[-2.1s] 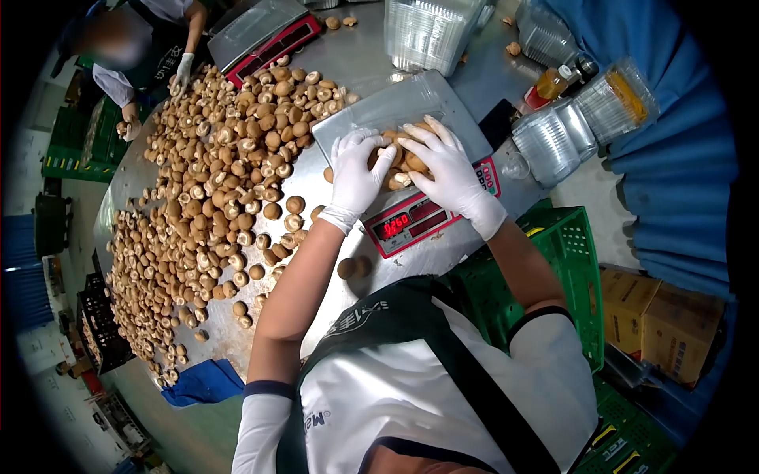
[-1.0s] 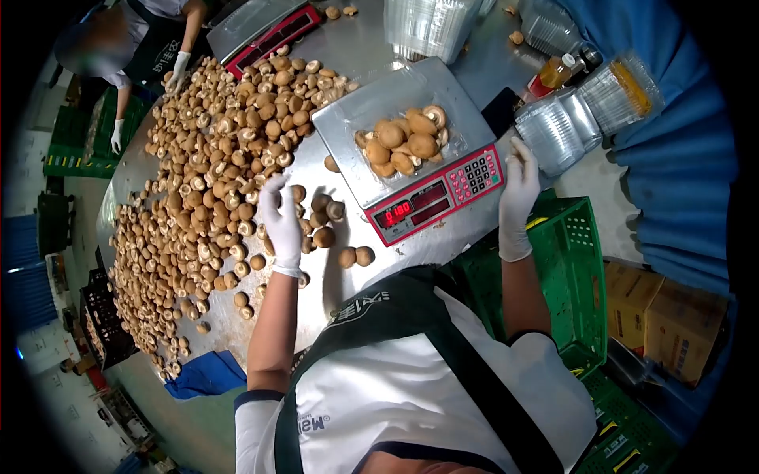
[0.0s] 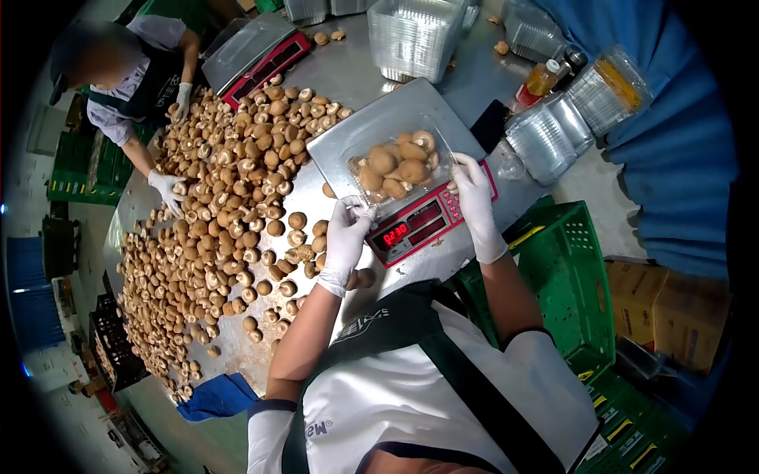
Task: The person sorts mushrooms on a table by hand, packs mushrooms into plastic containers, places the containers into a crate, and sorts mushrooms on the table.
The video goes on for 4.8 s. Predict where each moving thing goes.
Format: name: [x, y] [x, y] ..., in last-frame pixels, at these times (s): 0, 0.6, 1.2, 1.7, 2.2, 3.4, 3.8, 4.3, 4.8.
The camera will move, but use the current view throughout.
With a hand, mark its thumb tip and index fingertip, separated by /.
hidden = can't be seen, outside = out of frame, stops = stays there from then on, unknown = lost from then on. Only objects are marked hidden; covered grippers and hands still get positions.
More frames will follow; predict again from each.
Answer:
clear plastic container of mushrooms: [397, 166] [501, 207] hidden hidden hidden hidden hidden hidden hidden
clear plastic clamshell container: hidden hidden hidden [418, 3] outside [387, 160] stops
pair of brown mushrooms: [361, 278] [361, 278] [361, 278] [361, 278] [361, 278] [326, 271] [321, 273] [326, 311] [402, 163]
left hand: [370, 210]/[364, 201] [453, 272]/[455, 265] [332, 296]/[337, 290] [316, 318]/[319, 311] [290, 307]/[291, 301] [275, 306]/[299, 293] [279, 310]/[296, 294] [339, 328]/[312, 301] [263, 329]/[252, 322]
right hand: [454, 166]/[449, 153] [510, 238]/[510, 218] [574, 224]/[584, 226] [429, 24]/[433, 20] outside [316, 259]/[304, 262] [314, 261]/[302, 260] [319, 309]/[311, 303] [394, 170]/[390, 145]

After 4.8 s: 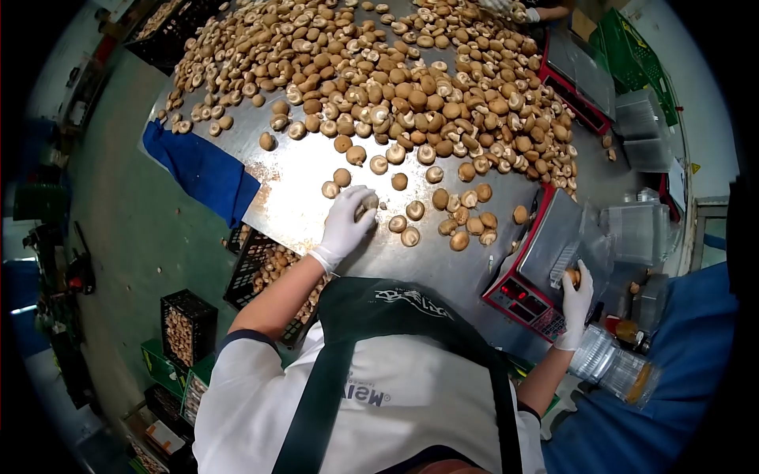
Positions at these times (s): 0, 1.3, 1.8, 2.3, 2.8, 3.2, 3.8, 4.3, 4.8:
large mushroom with pale underside: hidden hidden hidden [374, 149] [364, 174] [371, 177] [257, 214] [207, 234] hidden
brown mushroom with pale stem: hidden hidden hidden [408, 175] [418, 169] [420, 176] [395, 192] [408, 207] [466, 195]
left hand: [374, 211]/[371, 192] [397, 140]/[390, 119] [373, 184]/[374, 161] [378, 159]/[369, 143] [371, 184]/[360, 165] [376, 189]/[370, 164] [380, 204]/[383, 195] [206, 232]/[204, 231] [357, 134]/[354, 112]
right hand: [567, 274]/[580, 262] [405, 115]/[403, 95] [430, 180]/[428, 174] [413, 177]/[413, 165] [424, 171]/[427, 161] [429, 178]/[430, 167] [393, 201]/[394, 185] [407, 214]/[408, 195] [462, 195]/[471, 178]

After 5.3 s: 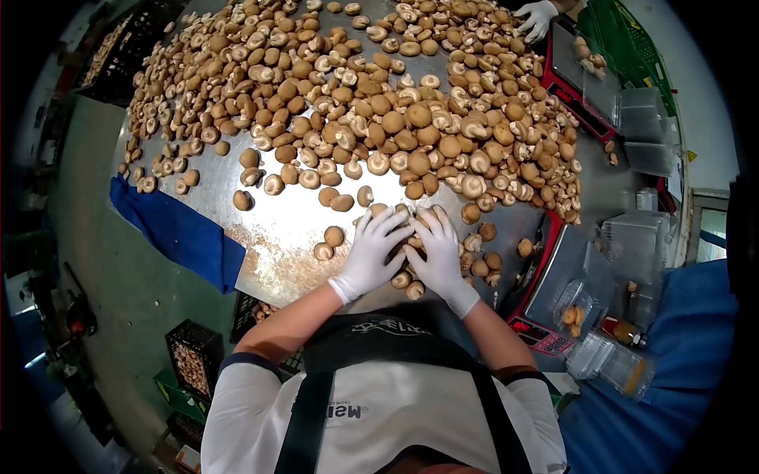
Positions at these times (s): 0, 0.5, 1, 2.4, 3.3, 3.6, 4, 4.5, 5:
handful of brown mushrooms: hidden hidden [328, 203] [373, 272] [346, 273] [358, 272] [367, 261] [357, 264] [348, 271]
round brown mushroom: hidden hidden hidden hidden hidden hidden [388, 205] [350, 253] [339, 260]
left hand: [400, 251]/[410, 227] [360, 153]/[346, 139] [307, 199]/[319, 206] [357, 255]/[390, 255] [340, 247]/[358, 248] [356, 248]/[376, 246] [358, 238]/[380, 239] [338, 228]/[371, 237] [331, 240]/[359, 246]
right hand: [408, 247]/[412, 219] [414, 145]/[415, 122] [465, 198]/[468, 182] [416, 222]/[416, 199] [418, 196]/[417, 182] [375, 164]/[368, 147] [397, 201]/[383, 189] [382, 136]/[383, 112] [463, 168]/[451, 145]

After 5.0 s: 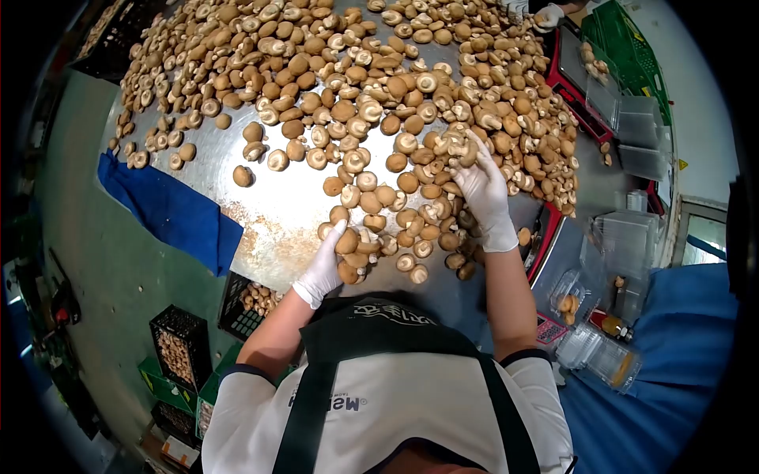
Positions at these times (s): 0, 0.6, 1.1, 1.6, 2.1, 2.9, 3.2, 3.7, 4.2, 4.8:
handful of brown mushrooms: [353, 252] [349, 252] [366, 291] [365, 275] [356, 261] [583, 307] [575, 302] stops
round brown mushroom: [346, 241] [346, 238] [371, 286] [366, 271] [355, 257] hidden hidden hidden hidden hidden
brown mushroom: hidden hidden hidden hidden hidden hidden hidden hidden [424, 152] [317, 191]
left hand: [340, 220]/[366, 227] [341, 214]/[372, 229] [382, 269]/[394, 274] [373, 247]/[389, 255] [358, 234]/[376, 240] [592, 319]/[607, 299] [573, 322]/[597, 300] [424, 228]/[426, 219] [419, 157]/[420, 139] [295, 173]/[319, 173]
right hand: [478, 154]/[465, 132] [403, 144]/[399, 126] [405, 273]/[388, 256] [471, 145]/[471, 140] [479, 147]/[470, 129] [609, 318]/[610, 302] [605, 305]/[610, 293] [471, 233]/[467, 219] [496, 191]/[494, 181] [417, 206]/[419, 190]

